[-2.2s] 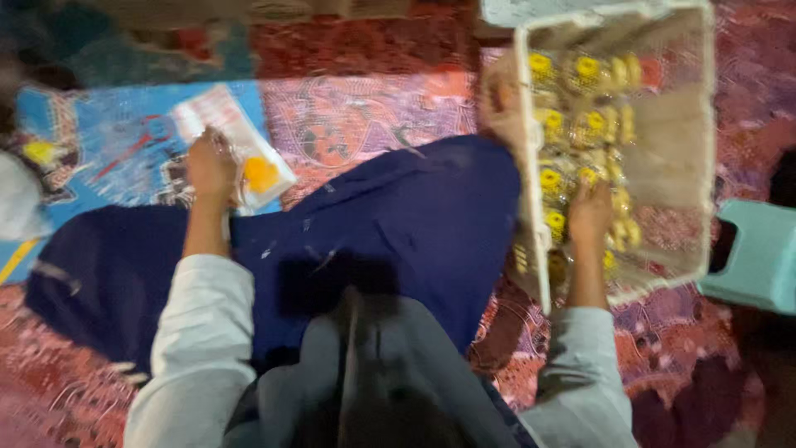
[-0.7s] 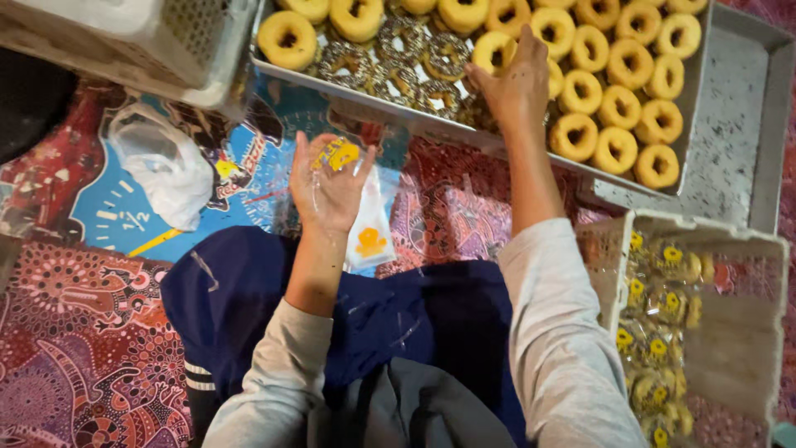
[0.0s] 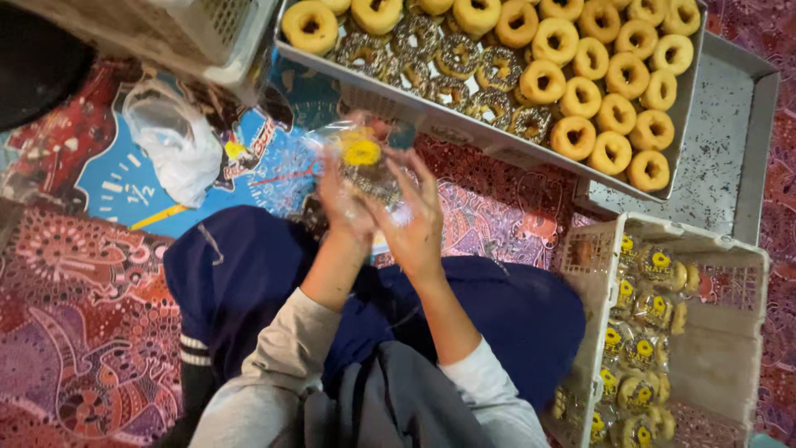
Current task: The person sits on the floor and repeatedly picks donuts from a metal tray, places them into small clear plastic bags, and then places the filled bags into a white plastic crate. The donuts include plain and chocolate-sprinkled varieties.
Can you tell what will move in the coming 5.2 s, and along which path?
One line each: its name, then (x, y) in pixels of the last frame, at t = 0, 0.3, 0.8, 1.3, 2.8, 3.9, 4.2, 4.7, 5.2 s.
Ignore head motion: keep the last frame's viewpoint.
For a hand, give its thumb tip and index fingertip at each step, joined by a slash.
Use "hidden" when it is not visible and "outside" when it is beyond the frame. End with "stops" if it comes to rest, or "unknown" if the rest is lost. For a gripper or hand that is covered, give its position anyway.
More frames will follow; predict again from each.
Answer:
chocolate-sprinkled donut: (377, 184) (353, 221) (249, 346) (242, 342) hidden (418, 223) stops
clear plastic bag with yellow logo: (362, 159) (342, 200) (251, 333) (240, 330) hidden (418, 222) stops
chocolate-sprinkled donut: hidden hidden hidden hidden hidden (515, 93) (526, 80) (359, 179) (288, 270)
clear plastic bag with yellow logo: (365, 216) (365, 216) (365, 216) (365, 216) (356, 216) (358, 146) (343, 141) (350, 161) (289, 268)
left hand: (328, 146)/(360, 119) (382, 281)/(356, 226) (232, 312)/(240, 302) (207, 325)/(209, 308) (358, 221)/(360, 210) (335, 134)/(341, 133) (313, 134)/(341, 127) (316, 156)/(344, 128) (289, 278)/(287, 271)
right hand: (368, 195)/(404, 148) (358, 227)/(362, 180) (250, 332)/(252, 325) (302, 269)/(300, 256) (402, 201)/(415, 186) (497, 92)/(523, 79) (509, 95)/(550, 70) (360, 201)/(384, 162) (319, 268)/(317, 249)

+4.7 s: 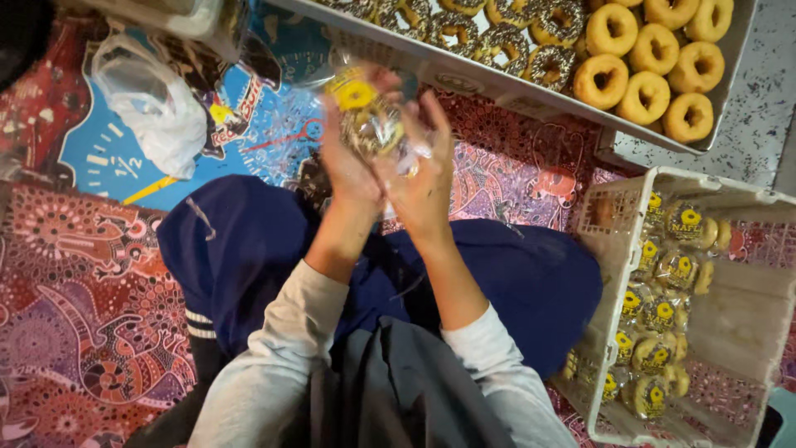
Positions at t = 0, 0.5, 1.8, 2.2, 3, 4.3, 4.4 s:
chocolate-sprinkled donut: (372, 128) (293, 238) (278, 313) (290, 267) hidden (427, 169) (427, 169)
clear plastic bag with yellow logo: (361, 107) (295, 236) (277, 307) (290, 267) hidden (427, 168) (427, 168)
clear plastic bag with yellow logo: (376, 183) (376, 183) (376, 183) (376, 183) (368, 175) (392, 95) (399, 97)
left hand: (323, 102)/(354, 70) (299, 239)/(296, 232) (242, 273)/(260, 263) (267, 273)/(266, 281) (371, 171)/(375, 163) (405, 119)/(388, 73) (420, 121)/(406, 80)
right hand: (373, 154)/(399, 108) (331, 228)/(328, 208) (296, 261)/(283, 260) (326, 254)/(329, 256) (399, 147)/(418, 127) (406, 114)/(444, 77) (409, 109)/(425, 83)

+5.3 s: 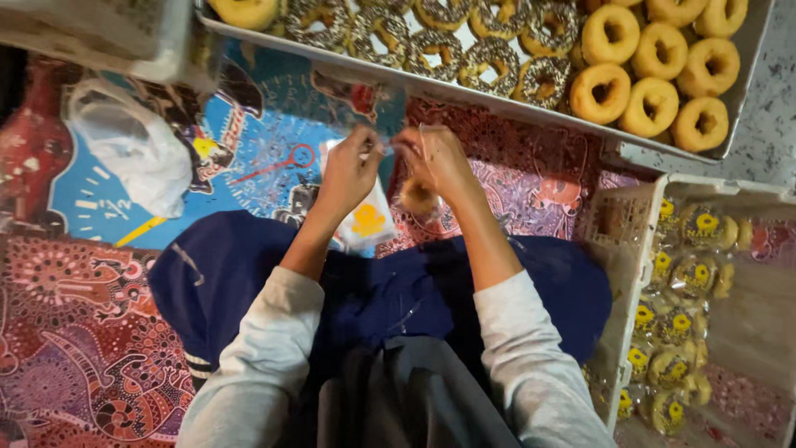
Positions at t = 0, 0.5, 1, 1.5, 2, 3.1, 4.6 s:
chocolate-sprinkled donut: hidden hidden hidden (265, 130) (266, 208) (298, 304) (258, 369)
clear plastic bag with yellow logo: (384, 143) (340, 131) (263, 129) (233, 106) (210, 140) (250, 265) (259, 365)
left hand: (377, 146)/(377, 143) (374, 186)/(368, 176) (261, 129)/(253, 104) (256, 121)/(260, 118) (255, 149)/(272, 132) (271, 197)/(273, 192) (260, 317)/(261, 307)
right hand: (397, 150)/(395, 138) (378, 174)/(367, 138) outside (310, 165)/(313, 86) (315, 218)/(307, 173) (337, 280)/(317, 252) (302, 309)/(298, 282)

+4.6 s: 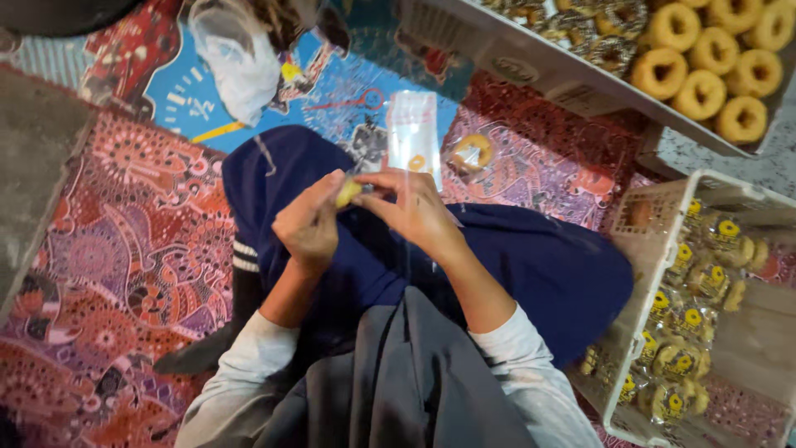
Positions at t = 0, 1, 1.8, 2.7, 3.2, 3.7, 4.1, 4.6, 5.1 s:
chocolate-sprinkled donut: (348, 192) (324, 195) (326, 188) (506, 190) stops
clear plastic bag with yellow logo: (348, 192) (325, 187) (326, 188) (506, 190) stops
clear plastic bag with yellow logo: (414, 137) (414, 137) (414, 137) (423, 142) (418, 153) (404, 156) (403, 152) (465, 164) (488, 147)
left hand: (334, 185)/(337, 176) (283, 195)/(280, 175) (302, 190)/(303, 203) (429, 132)/(430, 122) (427, 132)/(419, 113) (430, 177)/(431, 177) (426, 184)/(426, 181) (457, 156)/(457, 151) (469, 137)/(469, 131)
right hand: (366, 195)/(366, 173) (348, 227)/(353, 191) (352, 192)/(356, 200) (443, 121)/(451, 110) (465, 127)/(461, 123) (492, 182)/(494, 165) (484, 176)/(483, 176) (477, 179)/(477, 175) (526, 129)/(554, 99)

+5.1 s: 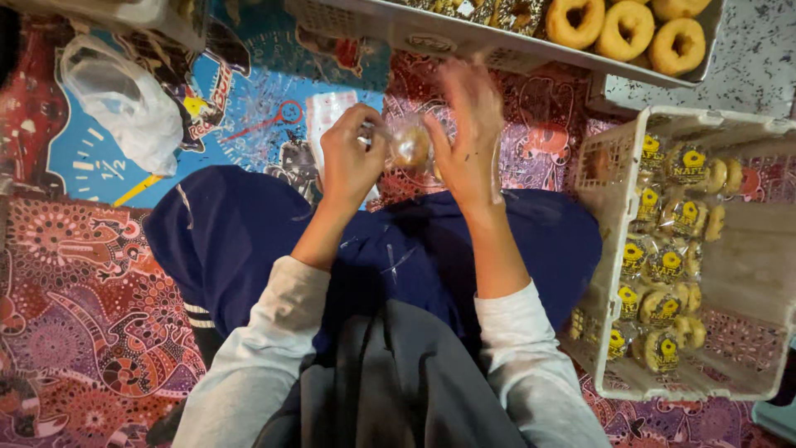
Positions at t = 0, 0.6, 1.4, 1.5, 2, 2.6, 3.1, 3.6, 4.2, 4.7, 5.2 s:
chocolate-sprinkled donut: hidden hidden (387, 110) (379, 119) (374, 102) (280, 185) (242, 273) (224, 250) (232, 250) (257, 269) (254, 221)
clear plastic bag with yellow logo: (398, 141) (393, 94) (344, 72) (337, 73) (359, 75) (275, 181) (230, 263) (213, 245) (225, 240) (248, 253) (251, 222)
left hand: (379, 132)/(377, 125) (389, 87)/(373, 58) (299, 59)/(334, 44) (287, 62)/(327, 38) (383, 145)/(315, 121) (315, 210)/(309, 208) (218, 249)/(218, 241) (194, 254)/(195, 245) (212, 257)/(189, 242) (215, 241)/(232, 241) (228, 252)/(225, 237)
right hand: (427, 116)/(447, 76) (411, 149)/(401, 129) (384, 148)/(413, 90) (380, 148)/(402, 92) (396, 127)/(397, 78) (324, 197)/(318, 165) (240, 262)/(217, 248) (274, 216)/(253, 200) (276, 244)/(265, 215) (264, 223)/(254, 229) (277, 201)/(283, 218)

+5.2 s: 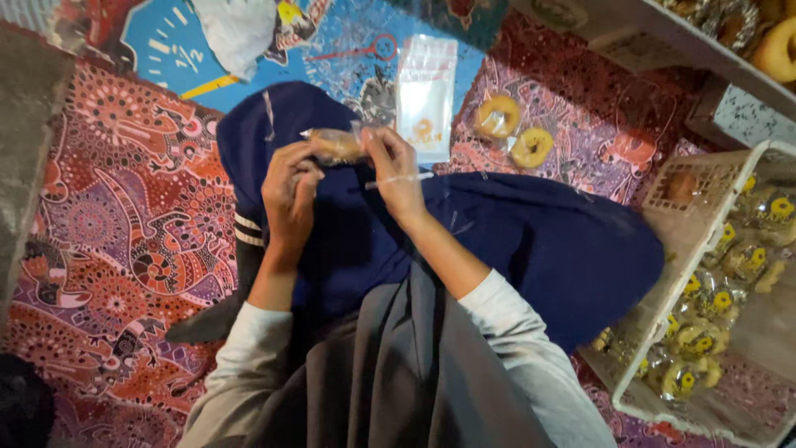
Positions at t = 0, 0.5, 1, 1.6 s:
chocolate-sprinkled donut: (336, 147) (338, 148) (432, 135) hidden
clear plastic bag with yellow logo: (336, 146) (338, 144) (432, 135) hidden
left hand: (306, 169)/(307, 154) (313, 153)/(309, 152) (408, 160)/(405, 145) (445, 96)/(449, 82)
right hand: (362, 133)/(361, 153) (362, 128)/(356, 148) (445, 124)/(451, 110) (471, 64)/(496, 37)

